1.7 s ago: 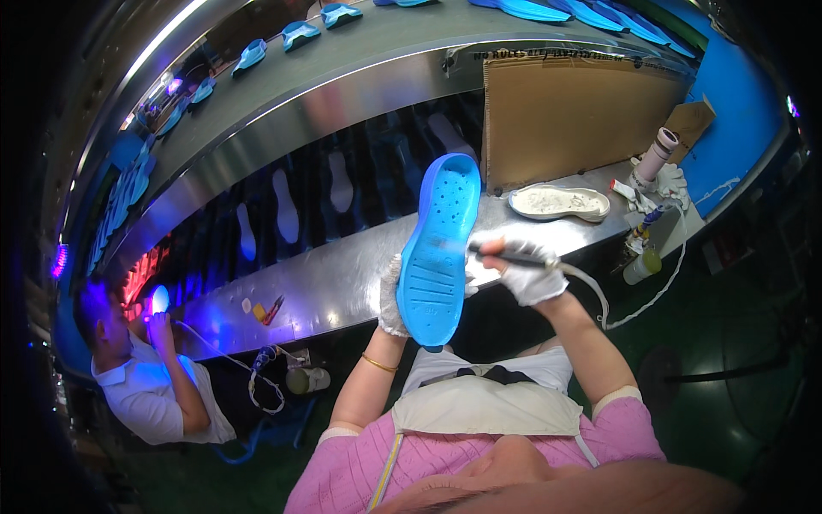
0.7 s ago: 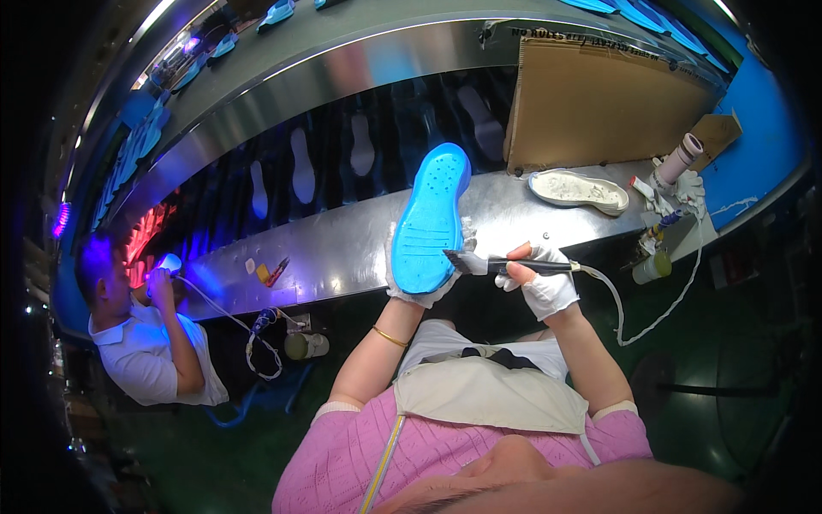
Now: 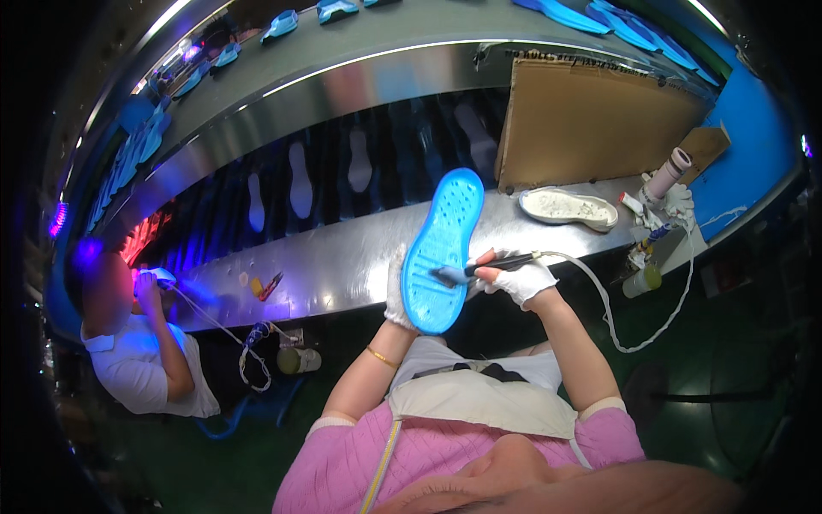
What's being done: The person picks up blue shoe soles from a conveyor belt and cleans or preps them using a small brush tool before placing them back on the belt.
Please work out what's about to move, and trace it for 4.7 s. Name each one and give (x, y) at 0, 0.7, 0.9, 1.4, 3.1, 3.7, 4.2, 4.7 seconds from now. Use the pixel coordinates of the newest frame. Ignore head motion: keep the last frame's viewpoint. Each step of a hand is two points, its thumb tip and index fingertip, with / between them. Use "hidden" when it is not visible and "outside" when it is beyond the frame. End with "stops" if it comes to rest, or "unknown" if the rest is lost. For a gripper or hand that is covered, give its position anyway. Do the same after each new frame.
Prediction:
blue shoe sole: (442, 252) (513, 4) stops
blue shoe sole: hidden (141, 143) (141, 143) (141, 143) (151, 132) (278, 258) (422, 320) (447, 309)
small black brush with hose: (488, 266) (586, 252) (572, 250) (523, 253) (493, 246) (514, 251) (497, 275) (470, 290)
left hand: (410, 246)/(454, 242) (454, 35)/(449, 24) (441, 178)/(445, 161) (384, 313)/(358, 276) (161, 149)/(158, 143) (209, 149)/(235, 201) (373, 265)/(433, 259) (406, 268)/(443, 255)
right hand: (480, 270)/(479, 266) (574, 247)/(575, 234) (561, 250)/(564, 237) (513, 262)/(516, 246) (485, 245)/(488, 233) (503, 257)/(508, 246) (484, 283)/(491, 272) (453, 292)/(460, 280)

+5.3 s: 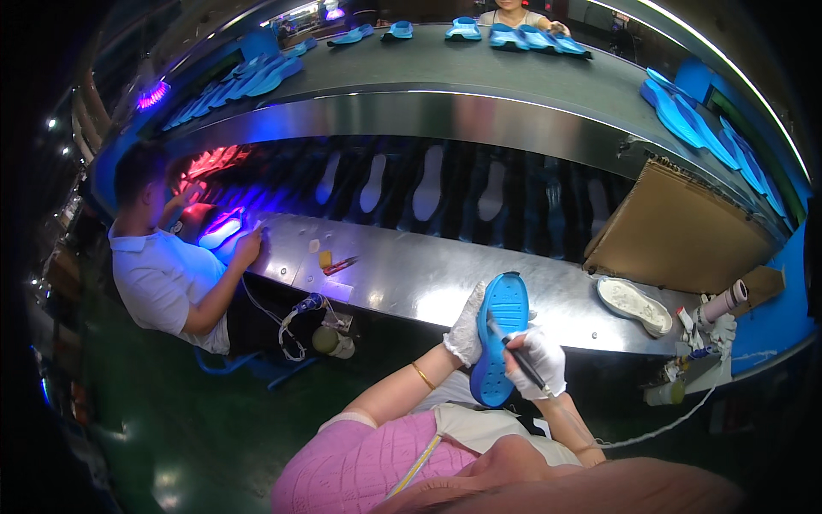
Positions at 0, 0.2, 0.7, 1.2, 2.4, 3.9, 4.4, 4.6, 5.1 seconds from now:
blue shoe sole: (498, 339) (503, 347) (516, 307) (479, 269) (546, 279) (529, 331) (502, 307) (493, 292) (523, 284)
small black brush with hose: (516, 353) (547, 351) (541, 345) (539, 317) (549, 325) (553, 329) (538, 329) (519, 345) (563, 326)
left hand: (477, 282)/(524, 293) (479, 307)/(526, 323) (489, 290)/(538, 300) (443, 258)/(514, 251) (542, 248)/(544, 264) (502, 297)/(538, 310) (479, 282)/(524, 292) (468, 272)/(509, 279) (476, 264)/(526, 270)
right hand: (512, 348)/(517, 343) (535, 352)/(541, 345) (533, 347)/(541, 339) (535, 319)/(540, 311) (538, 337)/(539, 331) (540, 328)/(549, 316) (526, 331)/(532, 321) (508, 346)/(512, 335) (554, 324)/(555, 320)

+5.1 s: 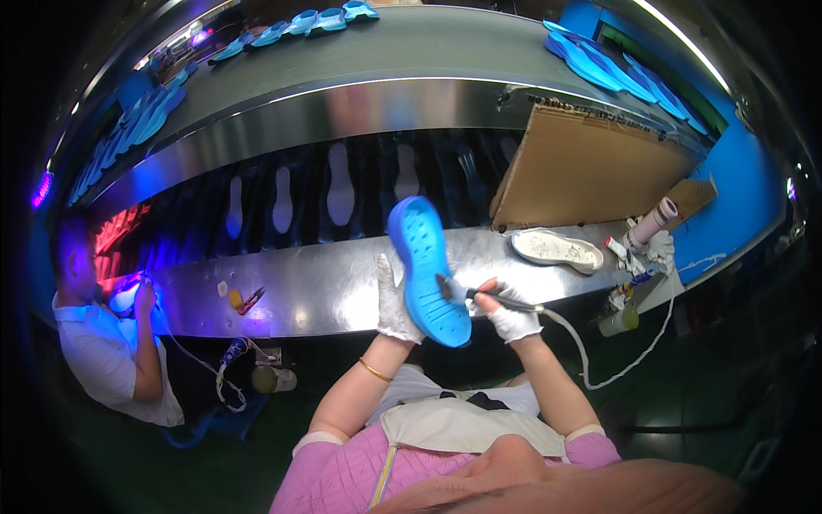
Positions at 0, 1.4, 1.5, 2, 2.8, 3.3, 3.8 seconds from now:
blue shoe sole: (428, 271) (437, 231) (449, 238) (462, 272) (451, 259) (455, 289) (449, 278)
small black brush with hose: (488, 297) (475, 312) (467, 305) (471, 297) (470, 301) (521, 239) (520, 256)
left hand: (376, 260)/(431, 251) (385, 226)/(434, 222) (396, 225)/(440, 230) (440, 238)/(460, 257) (409, 252)/(445, 251) (416, 274)/(459, 277) (418, 279)/(445, 271)
right hand: (477, 298)/(478, 293) (464, 320)/(466, 313) (459, 314)/(461, 305) (468, 313)/(468, 303) (463, 305)/(466, 300) (508, 237)/(514, 231) (508, 260)/(513, 255)

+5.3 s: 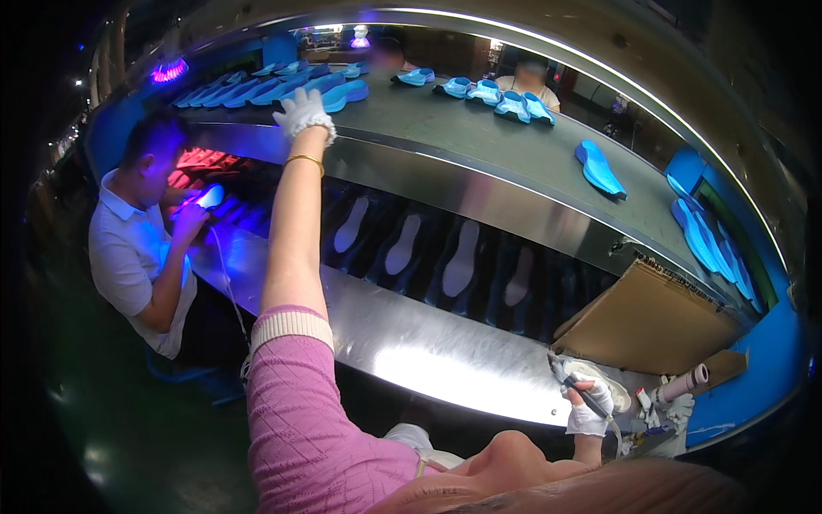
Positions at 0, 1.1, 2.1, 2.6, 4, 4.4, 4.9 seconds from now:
small blue shoe sole: hidden (441, 363) (417, 356) stops
large blue shoe sole: hidden hidden (314, 92) (314, 92) (464, 409) (487, 407) (476, 402)
small black brush with hose: (578, 388) (556, 411) (552, 388) (554, 386) (546, 416) (532, 385) (520, 399)
left hand: (318, 113)/(313, 95) (433, 261)/(438, 300) (315, 145)/(305, 122) (293, 102)/(286, 101) (463, 337)/(498, 358) (476, 347)/(511, 356) (465, 339)/(497, 351)
right hand: (567, 393)/(578, 386) (542, 413)/(555, 409) (543, 392)/(552, 386) (544, 390)/(554, 385) (535, 416)/(544, 410) (521, 380)/(534, 373) (507, 398)/(521, 390)

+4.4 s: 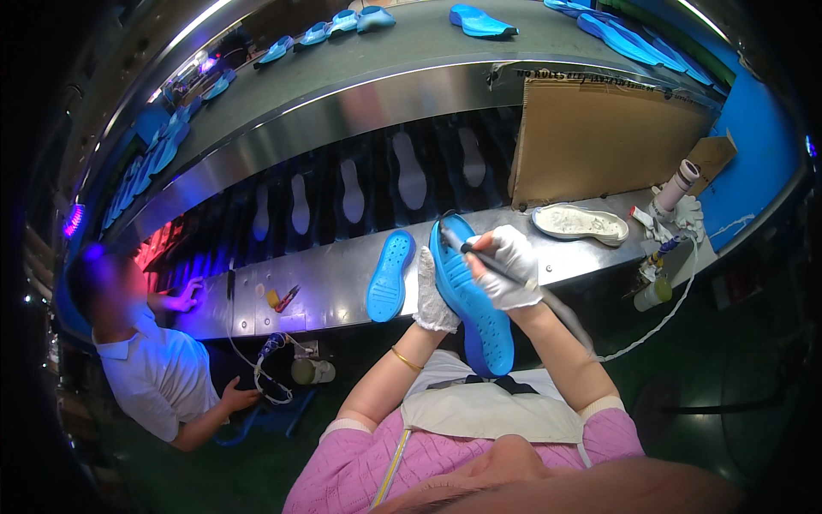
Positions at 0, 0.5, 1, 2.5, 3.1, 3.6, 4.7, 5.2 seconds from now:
large blue shoe sole: (473, 296) (462, 295) (467, 299) (416, 219) (431, 214) (463, 220) (407, 252) (471, 291)
small black brush with hose: (483, 258) (485, 276) (503, 307) (493, 268) (497, 297) (493, 279) (523, 255) (499, 289)
left hand: (418, 248)/(461, 237) (406, 246)/(450, 239) (437, 289)/(482, 293) (372, 246)/(452, 198) (387, 236)/(446, 213) (455, 191)/(472, 207) (400, 216)/(444, 228) (441, 257)/(472, 250)
right hand: (470, 258)/(477, 246) (473, 281)/(480, 267) (490, 312)/(495, 303) (485, 276)/(488, 265) (491, 309)/(493, 296) (482, 298)/(484, 290) (510, 265)/(516, 255) (481, 291)/(488, 277)

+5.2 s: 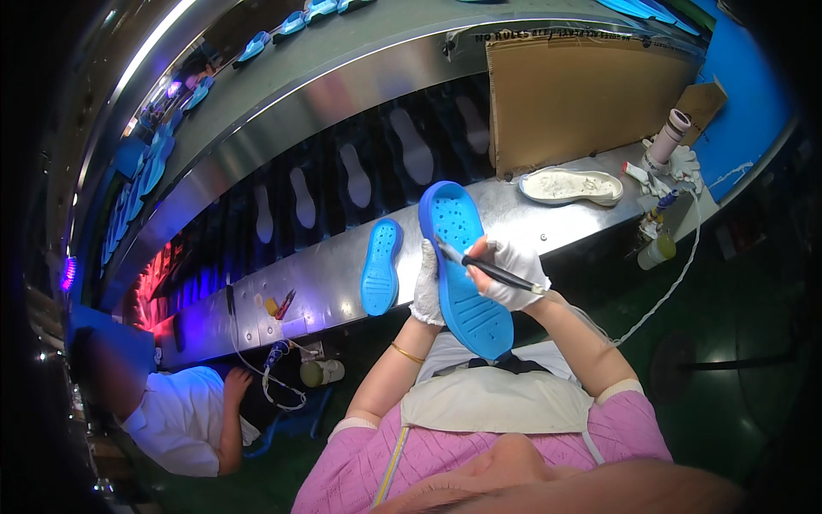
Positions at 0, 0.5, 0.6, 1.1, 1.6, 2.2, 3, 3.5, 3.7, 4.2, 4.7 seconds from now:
large blue shoe sole: (464, 271) (439, 254) (434, 253) (445, 243) (438, 208) (411, 190) (437, 186) (485, 223) (481, 233) (488, 230) (467, 242)
small black brush with hose: (488, 269) (476, 294) (476, 295) (504, 258) (496, 267) (479, 278) (479, 275) (487, 265) (498, 267) (504, 260) (520, 236)
left hand: (424, 242)/(457, 229) (398, 234)/(433, 219) (394, 230)/(433, 215) (386, 245)/(448, 223) (389, 238)/(443, 215) (368, 225)/(415, 190) (382, 197)/(427, 186) (447, 198)/(468, 211) (454, 204)/(470, 218) (448, 210)/(477, 218) (429, 239)/(466, 234)
right hand: (470, 272)/(475, 257) (469, 293)/(466, 279) (467, 300)/(466, 285) (490, 262)/(489, 259) (483, 275)/(483, 267) (466, 288)/(464, 282) (471, 288)/(470, 280) (482, 287)/(479, 276) (495, 287)/(490, 281) (492, 275)/(491, 265) (508, 236)/(510, 229)

